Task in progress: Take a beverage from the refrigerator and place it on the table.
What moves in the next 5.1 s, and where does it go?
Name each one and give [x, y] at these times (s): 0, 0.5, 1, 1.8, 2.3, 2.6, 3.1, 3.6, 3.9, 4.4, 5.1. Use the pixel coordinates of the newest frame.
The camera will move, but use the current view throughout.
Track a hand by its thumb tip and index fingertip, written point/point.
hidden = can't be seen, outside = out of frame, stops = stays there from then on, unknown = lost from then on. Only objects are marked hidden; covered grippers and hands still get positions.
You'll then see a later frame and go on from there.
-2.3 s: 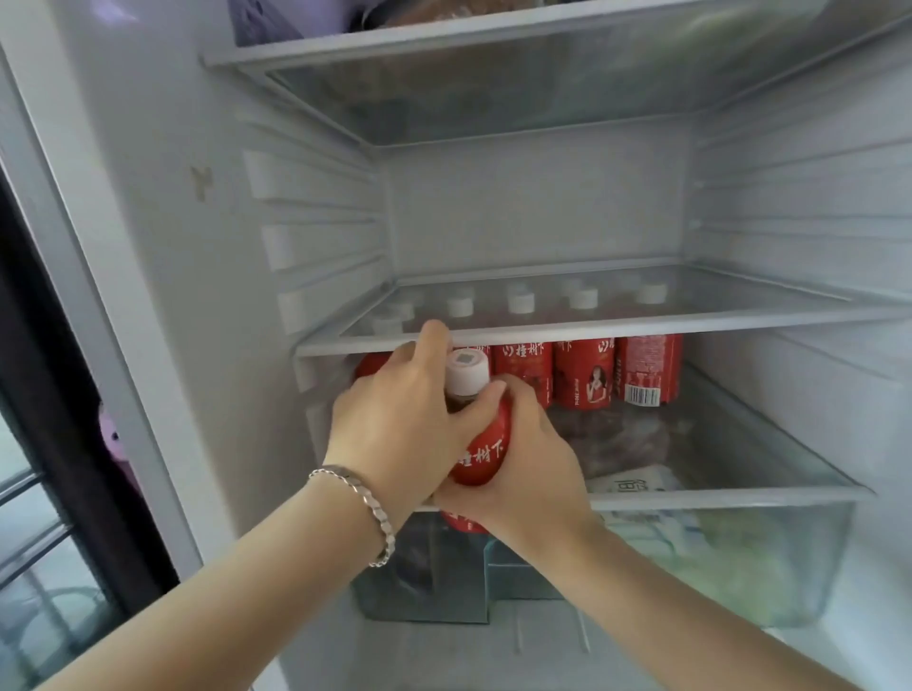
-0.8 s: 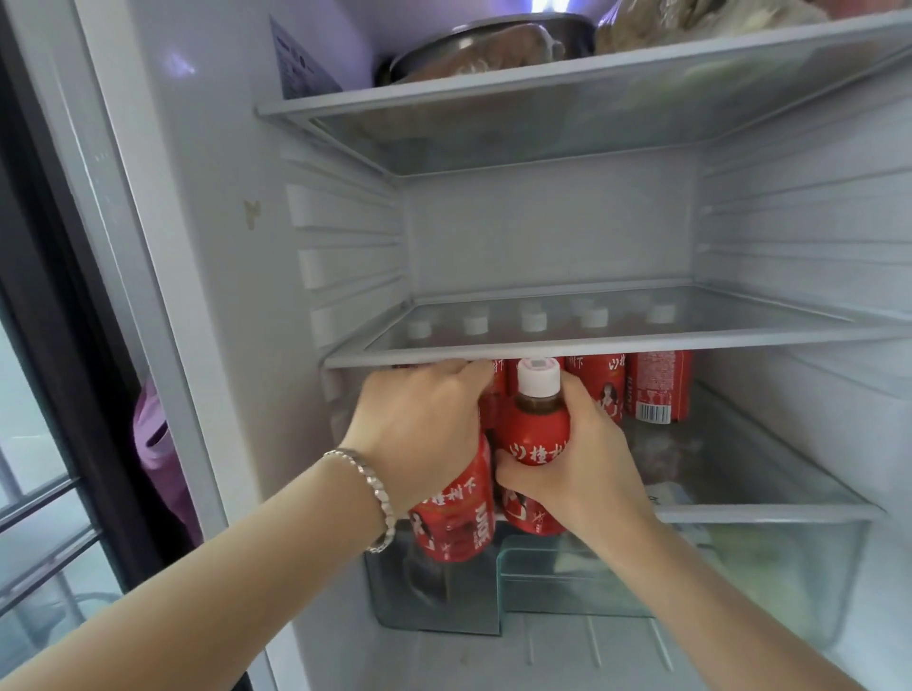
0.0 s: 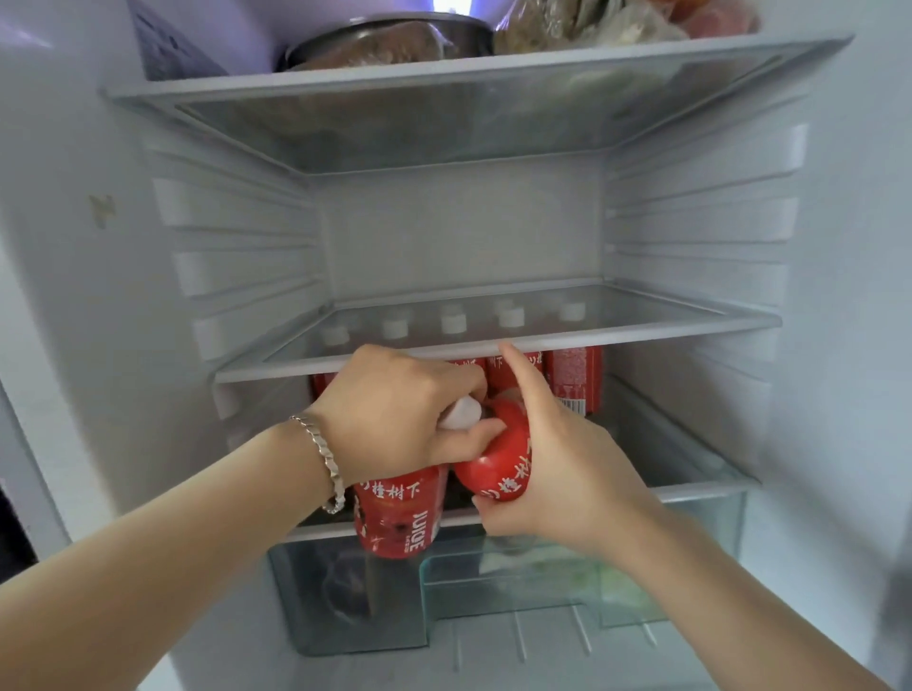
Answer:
red juice bottle with white cap: [400, 492] [398, 494] [399, 499] [400, 502] [393, 513] outside hidden hidden hidden hidden hidden
red juice bottle with white cap: [493, 450] [521, 469] [527, 480] [514, 489] [522, 511] [502, 676] hidden hidden hidden hidden hidden
red juice bottle with white cap: [574, 373] [569, 377] [591, 411] [611, 452] [643, 496] [618, 586] hidden hidden hidden hidden hidden
left hand: [503, 420]/[465, 419] [490, 406]/[455, 420] [488, 413]/[456, 425] [500, 420]/[459, 433] [526, 435]/[477, 419] [475, 515]/[393, 527] unknown
right hand: [461, 510]/[493, 329] [527, 367]/[568, 356] [550, 410]/[602, 353] [579, 371]/[623, 386] [560, 393]/[581, 375] [493, 486]/[512, 448] unknown

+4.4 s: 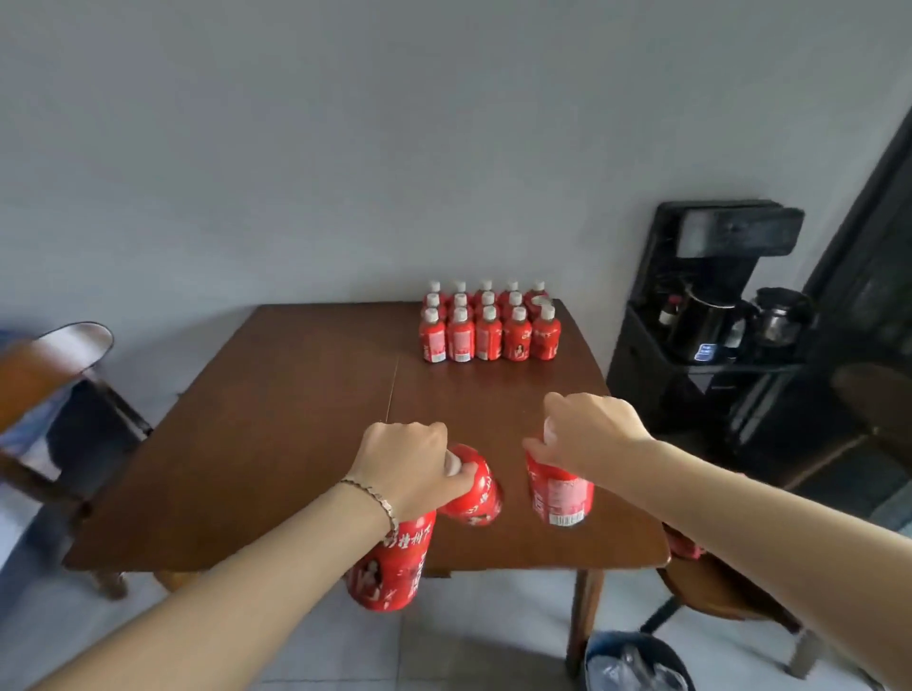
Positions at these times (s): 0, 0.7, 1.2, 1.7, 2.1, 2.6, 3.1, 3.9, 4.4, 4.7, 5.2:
red juice bottle with white cap: [392, 556] [371, 374] [384, 364] [383, 368] [422, 351] [454, 331] [452, 324] [452, 324] [452, 324] [452, 324] hidden
red juice bottle with white cap: [470, 487] [406, 333] [414, 321] [415, 322] [445, 322] [478, 318] [480, 325] [479, 318] [479, 318] [479, 318] hidden
red juice bottle with white cap: [560, 484] [450, 361] [426, 340] [426, 341] [426, 341] [426, 341] [428, 337] [424, 325] [424, 325] [424, 325] hidden
left hand: [480, 448]/[444, 441] [420, 363]/[406, 357] [430, 361]/[421, 359] [425, 366]/[410, 374] [465, 349]/[448, 343] [466, 362]/[462, 339] [446, 332]/[420, 339] [446, 356]/[428, 370] [484, 312]/[477, 321] [536, 321]/[532, 331] outside
right hand: [516, 427]/[548, 410] [447, 349]/[457, 351] [417, 346]/[431, 326] [431, 367]/[447, 353] [447, 383]/[450, 359] [468, 350]/[490, 332] [468, 344]/[488, 354] [476, 371]/[476, 367] [508, 339]/[512, 349] [553, 342]/[557, 345] outside

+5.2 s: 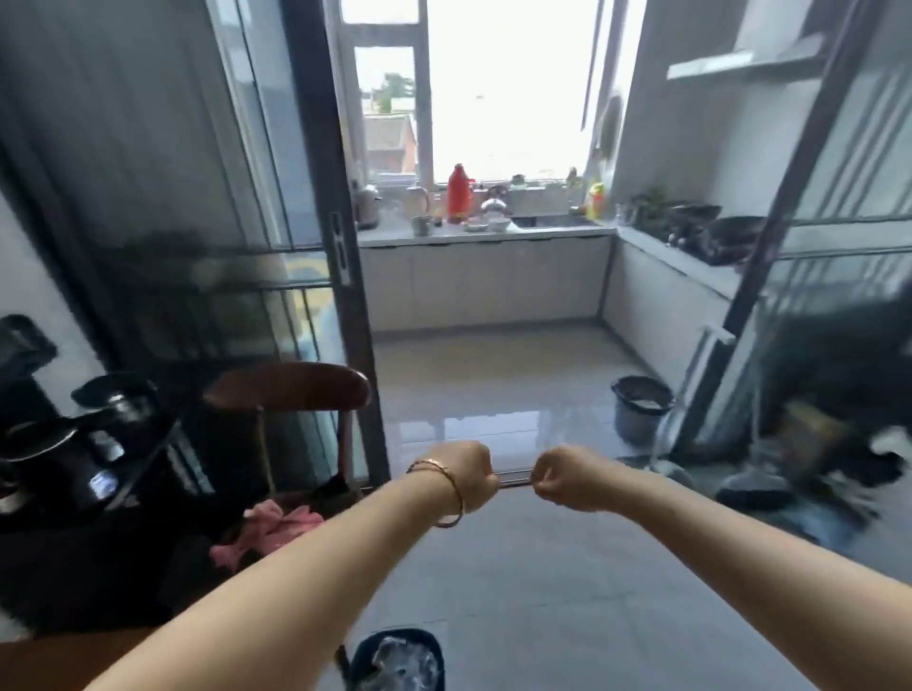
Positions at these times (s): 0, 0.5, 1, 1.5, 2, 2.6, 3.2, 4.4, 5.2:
left hand: [494, 471]/[487, 474] outside outside outside outside outside outside outside outside
right hand: [542, 484]/[536, 493] outside outside outside outside outside outside outside outside

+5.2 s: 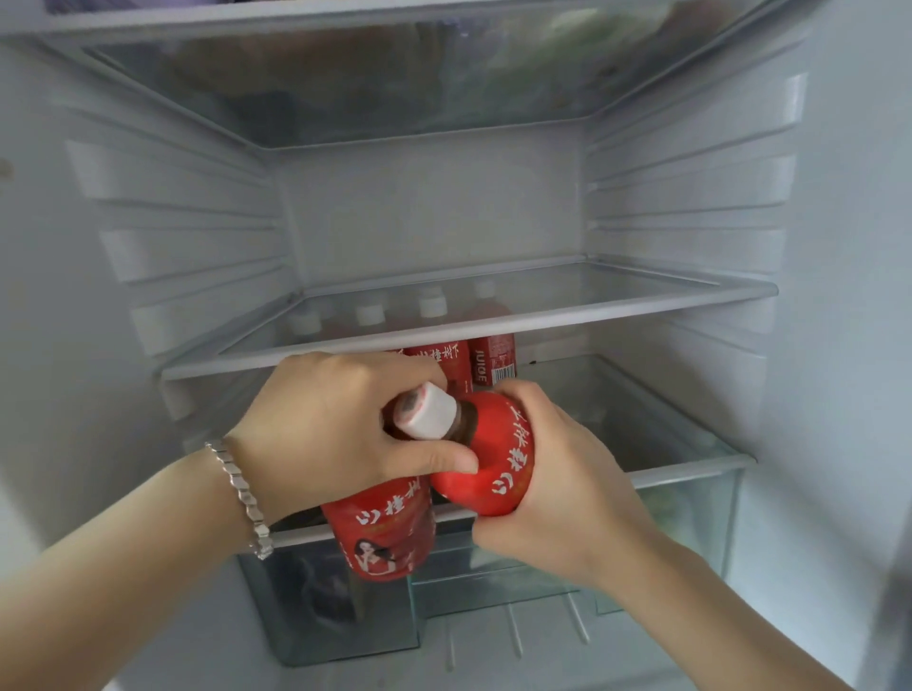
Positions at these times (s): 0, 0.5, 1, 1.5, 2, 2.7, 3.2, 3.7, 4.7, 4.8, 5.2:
red juice bottle with white cap: [379, 510] [270, 531] [237, 534] [236, 539] [227, 545] [175, 678] hidden hidden hidden hidden hidden
red juice bottle with white cap: [482, 447] [414, 460] [386, 455] [385, 460] [384, 462] [369, 509] hidden hidden hidden hidden hidden
red juice bottle with white cap: [443, 365] [443, 365] [441, 364] [528, 423] [534, 443] [494, 525] outside hidden hidden hidden hidden
left hand: [484, 462]/[441, 425] [374, 415]/[332, 430] [350, 428]/[330, 396] [370, 409]/[313, 411] [358, 428]/[311, 419] [382, 450]/[288, 464] unknown
right hand: [464, 517]/[467, 395] [450, 380]/[449, 404] [406, 398]/[457, 353] [463, 463]/[504, 391] [493, 368]/[513, 377] [390, 430]/[445, 423] unknown

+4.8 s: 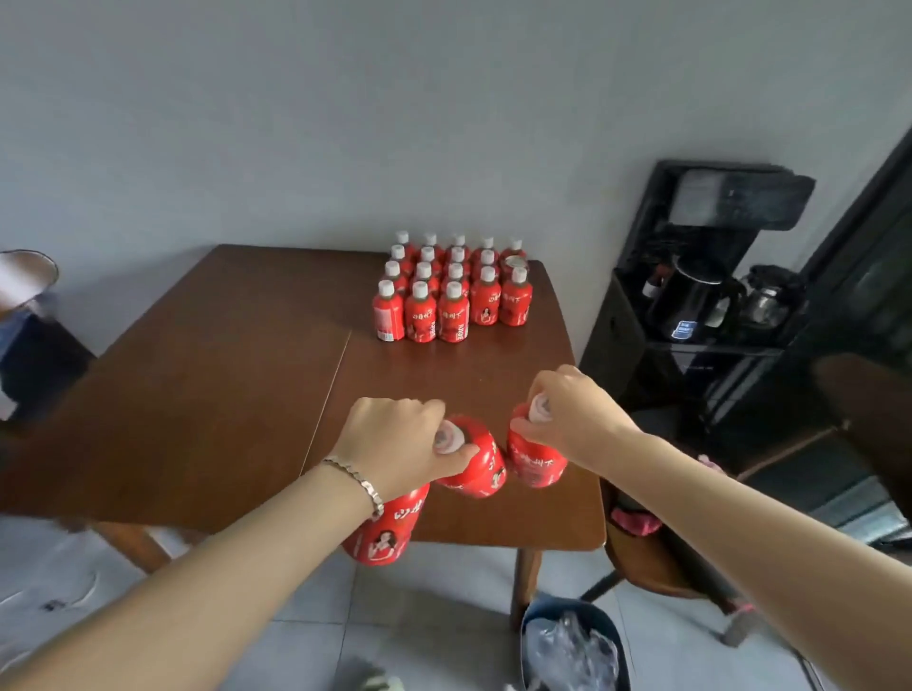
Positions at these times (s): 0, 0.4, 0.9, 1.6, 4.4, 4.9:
red juice bottle with white cap: [388, 520] [362, 334] [397, 290] [417, 294] [377, 310] [363, 306]
red juice bottle with white cap: [469, 457] [416, 332] [436, 307] [448, 324] [495, 303] [495, 303]
red juice bottle with white cap: [537, 446] [484, 357] [485, 317] [477, 316] stops
left hand: [480, 438]/[435, 427] [432, 334]/[403, 331] [440, 315]/[419, 321] [457, 321]/[437, 326] [398, 330]/[359, 338] [494, 395]/[498, 398]
right hand: [506, 416]/[524, 396] [474, 323]/[489, 325] [476, 286]/[488, 296] [444, 357]/[439, 320] [440, 344]/[434, 339] [516, 434]/[518, 443]

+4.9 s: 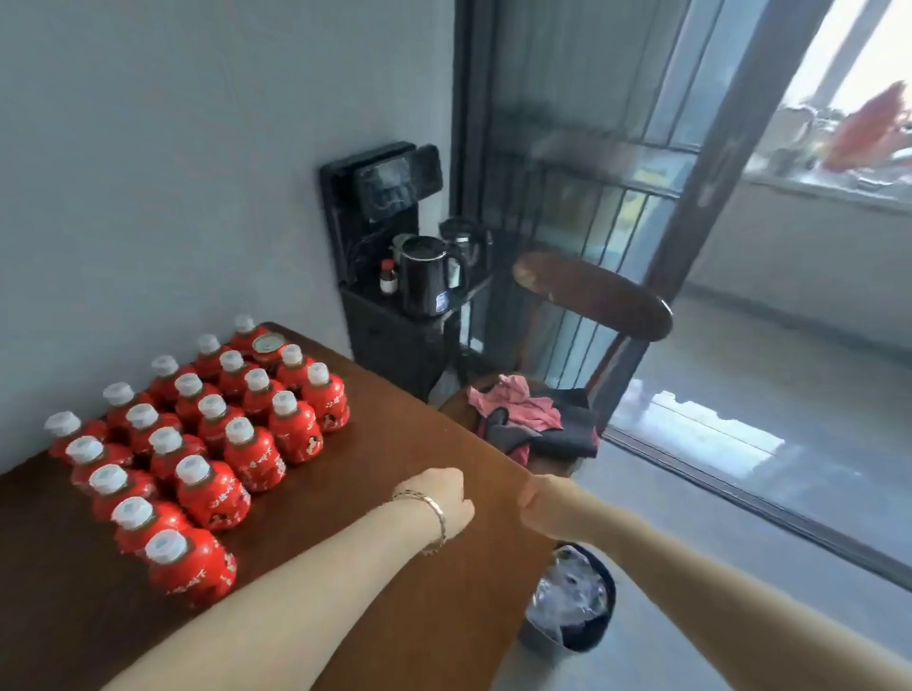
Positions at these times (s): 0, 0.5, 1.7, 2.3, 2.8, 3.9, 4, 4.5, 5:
left hand: [469, 494]/[461, 491] outside unknown
right hand: [520, 507]/[516, 510] outside unknown

